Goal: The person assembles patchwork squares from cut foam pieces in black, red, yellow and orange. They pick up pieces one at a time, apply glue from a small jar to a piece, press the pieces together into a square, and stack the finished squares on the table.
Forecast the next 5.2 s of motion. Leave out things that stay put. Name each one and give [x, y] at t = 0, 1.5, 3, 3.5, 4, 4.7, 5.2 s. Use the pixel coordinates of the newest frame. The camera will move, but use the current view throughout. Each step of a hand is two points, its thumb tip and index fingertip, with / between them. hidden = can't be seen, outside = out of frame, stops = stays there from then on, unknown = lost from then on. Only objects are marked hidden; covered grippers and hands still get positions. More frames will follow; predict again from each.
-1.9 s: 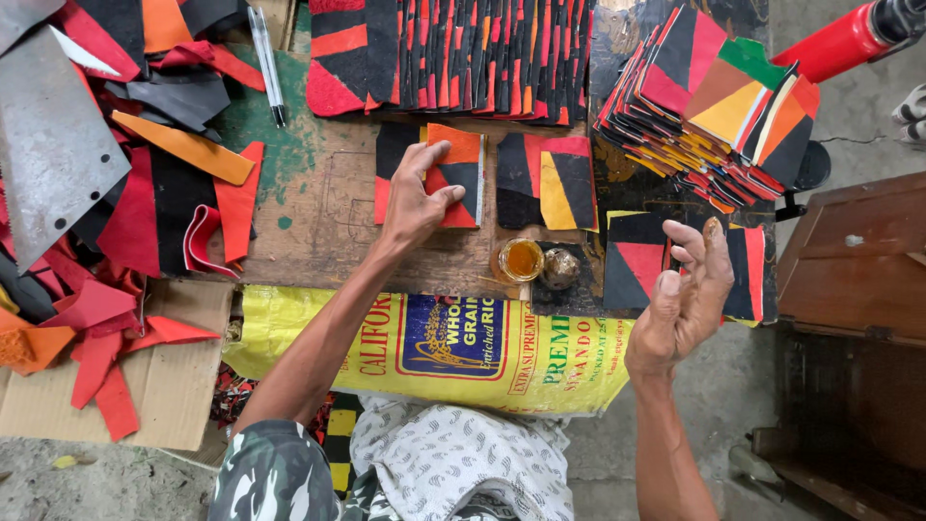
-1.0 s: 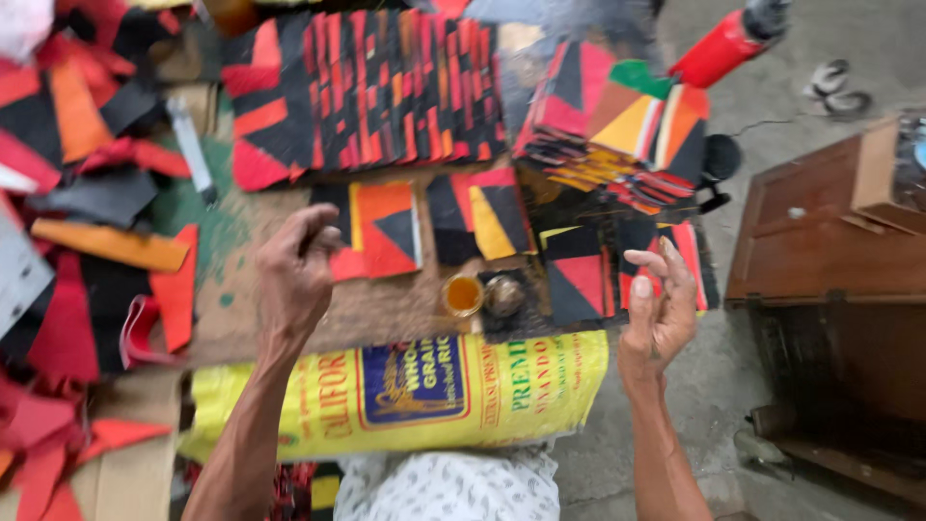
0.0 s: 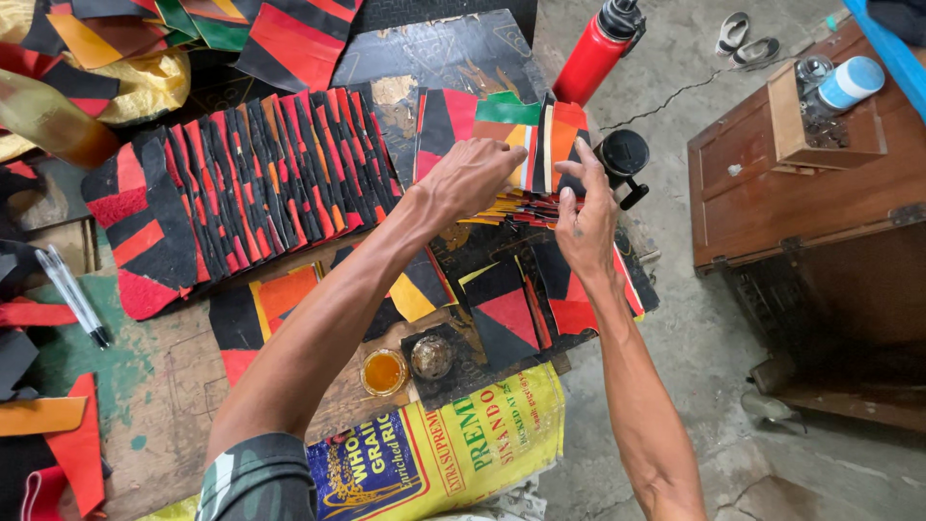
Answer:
multicolored patchwork square with white stripe and yellow edge: [477, 133] [476, 159] [267, 313] [34, 320] [132, 246] [213, 290] [332, 304]
left hand: [508, 186]/[511, 163] [428, 146]/[459, 101] [334, 346]/[302, 317] [185, 286]/[69, 283] [197, 266]/[119, 241] [271, 314]/[242, 282] [389, 344]/[367, 305]
right hand: [571, 191]/[582, 139] [593, 193]/[644, 129] [487, 339]/[448, 318] [496, 327]/[462, 320] [505, 327]/[470, 322] [492, 322]/[458, 324] [417, 296]/[423, 242]

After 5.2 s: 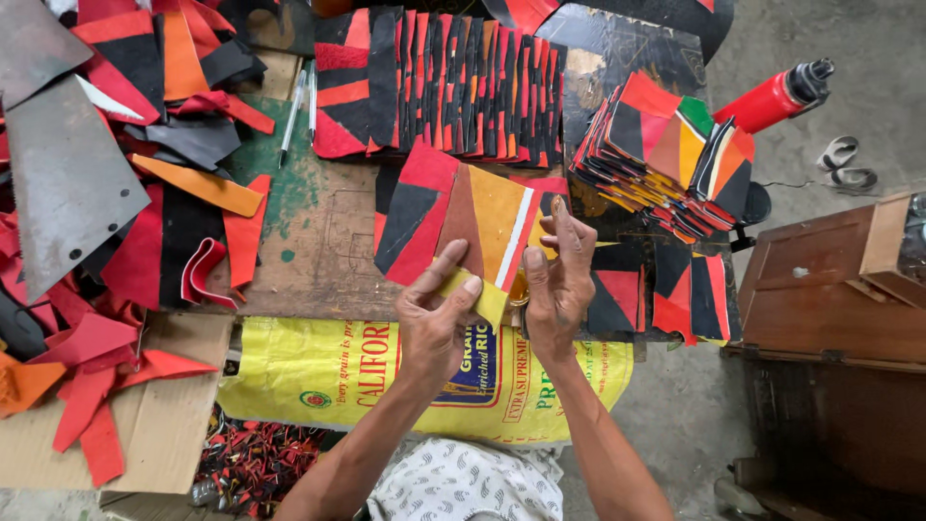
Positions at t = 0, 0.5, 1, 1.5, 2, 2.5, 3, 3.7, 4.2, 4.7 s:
multicolored patchwork square with white stripe and yellow edge: [456, 224] [461, 226] [459, 224] [449, 214] [428, 219] [440, 219] [461, 223] [456, 214] [455, 213] [450, 206]
left hand: [474, 285]/[462, 244] [479, 290]/[468, 248] [477, 285]/[466, 243] [465, 271]/[453, 232] [452, 279]/[434, 233] [457, 279]/[441, 234] [479, 284]/[464, 234] [476, 277]/[459, 227] [479, 277]/[460, 226] [483, 271]/[458, 212]
right hand: [531, 249]/[556, 205] [537, 255]/[553, 211] [536, 261]/[545, 221] [563, 274]/[548, 263] [544, 320]/[513, 290] [548, 314]/[524, 298] [526, 300]/[539, 237] [527, 297]/[514, 260] [530, 299]/[514, 273] [504, 341]/[523, 257]

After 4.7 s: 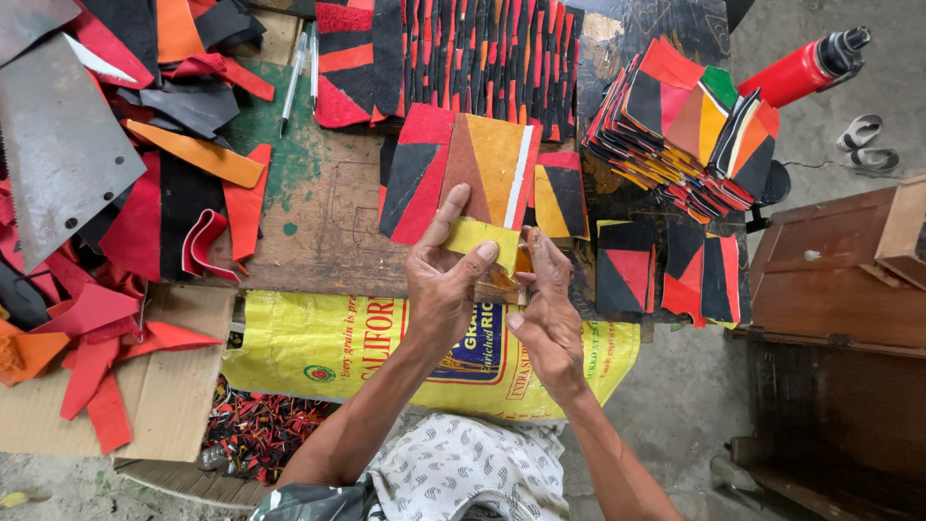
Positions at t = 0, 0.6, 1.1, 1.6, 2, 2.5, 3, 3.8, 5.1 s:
multicolored patchwork square with white stripe and yellow edge: [459, 179] [454, 180] [455, 183] [450, 186] [467, 192] [293, 191] [296, 178] [296, 190] [296, 190]
left hand: [491, 248]/[467, 187] [489, 243]/[464, 186] [488, 246]/[464, 190] [479, 241]/[455, 188] [484, 258]/[470, 202] [358, 257]/[335, 210] [351, 218]/[328, 180] [293, 269]/[271, 243] [624, 163]/[662, 114]
right hand: [511, 320]/[533, 235] [505, 316]/[517, 246] [517, 295]/[517, 245] [540, 295]/[513, 271] [534, 269]/[519, 226] [618, 230]/[623, 184] [601, 260]/[609, 221] [609, 284]/[616, 252] [694, 195]/[755, 166]

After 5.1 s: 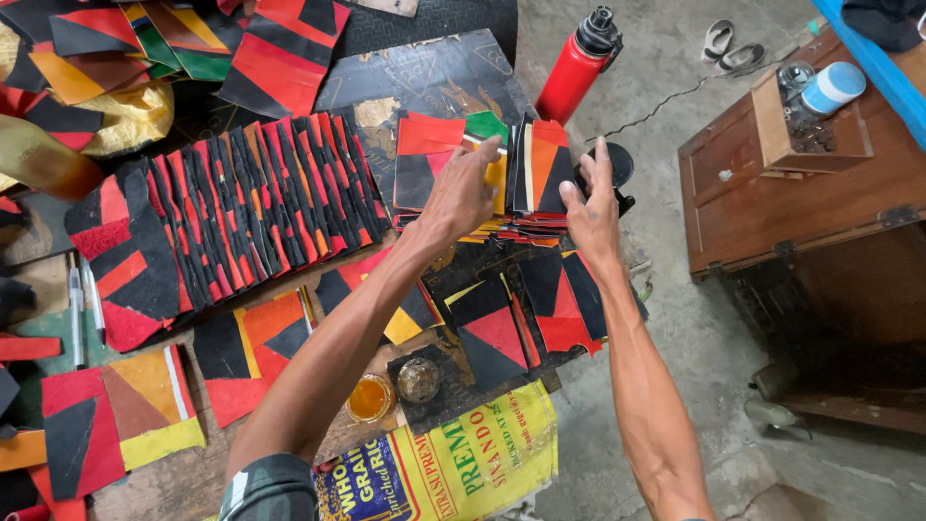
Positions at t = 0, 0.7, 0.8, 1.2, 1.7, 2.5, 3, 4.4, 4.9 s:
narrow tapered black foam strip: hidden hidden hidden hidden hidden [494, 124] [402, 208] [378, 356] [393, 350]
left hand: [488, 190]/[496, 136] [489, 195]/[500, 144] [489, 194]/[499, 146] [499, 180]/[506, 161] [522, 166]/[503, 168] [497, 146]/[490, 146] [405, 231]/[403, 220] [382, 384]/[370, 334] [398, 383]/[381, 328]
right hand: [567, 187]/[603, 139] [556, 189]/[589, 140] [557, 190]/[589, 142] [562, 183]/[590, 141] [544, 194]/[565, 146] [554, 184]/[569, 146] [491, 305]/[477, 284] [482, 339]/[449, 341] [428, 360]/[411, 333]

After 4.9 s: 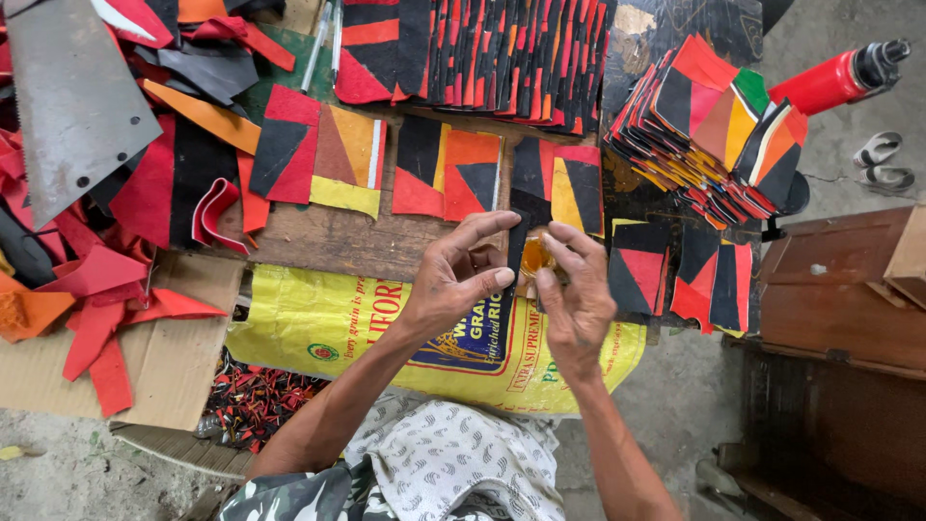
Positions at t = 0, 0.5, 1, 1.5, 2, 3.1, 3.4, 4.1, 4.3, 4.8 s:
narrow tapered black foam strip: [518, 246] [524, 257] [523, 258] [524, 260] [525, 260] [526, 264] [524, 260] [522, 244] [526, 246] [514, 227]
left hand: [510, 276]/[516, 222] [518, 288]/[525, 224] [520, 293]/[528, 220] [521, 296]/[529, 216] [523, 296]/[530, 214] [523, 300]/[533, 216] [522, 286]/[525, 201] [524, 271]/[518, 186] [527, 275]/[520, 190] [517, 249]/[500, 162]
right hand: [542, 272]/[542, 241] [546, 270]/[551, 226] [544, 281]/[547, 236] [538, 278]/[545, 234] [549, 284]/[558, 229] [549, 272]/[552, 223] [539, 296]/[536, 248] [546, 305]/[537, 272] [548, 296]/[546, 247] [571, 313]/[558, 274]

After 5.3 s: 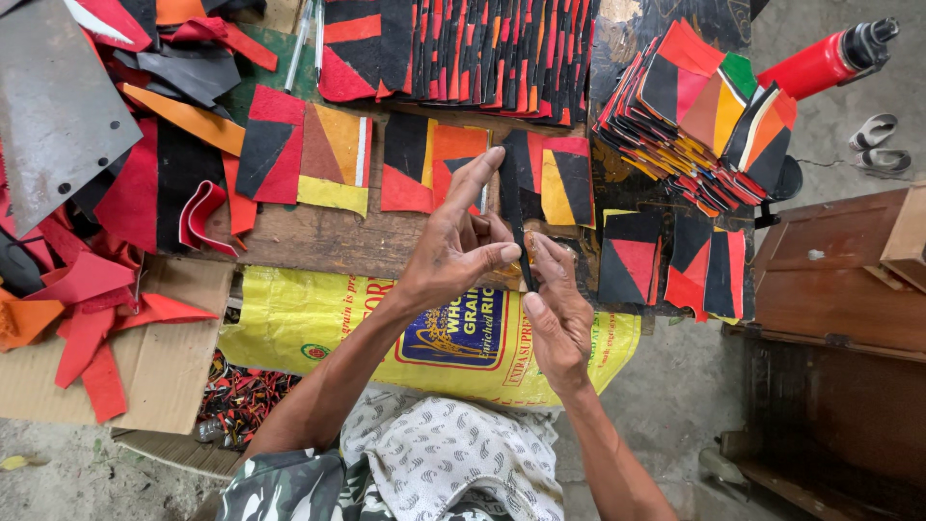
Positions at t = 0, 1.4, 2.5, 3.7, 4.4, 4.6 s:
left hand: [522, 249]/[497, 150] [514, 231]/[480, 141] [511, 232]/[482, 149] [509, 239]/[478, 145] [511, 232]/[478, 152] [512, 231]/[477, 150]
right hand: [531, 302]/[533, 244] [521, 289]/[532, 249] [526, 280]/[540, 279] [528, 292]/[533, 238] [519, 278]/[533, 263] [522, 276]/[540, 267]

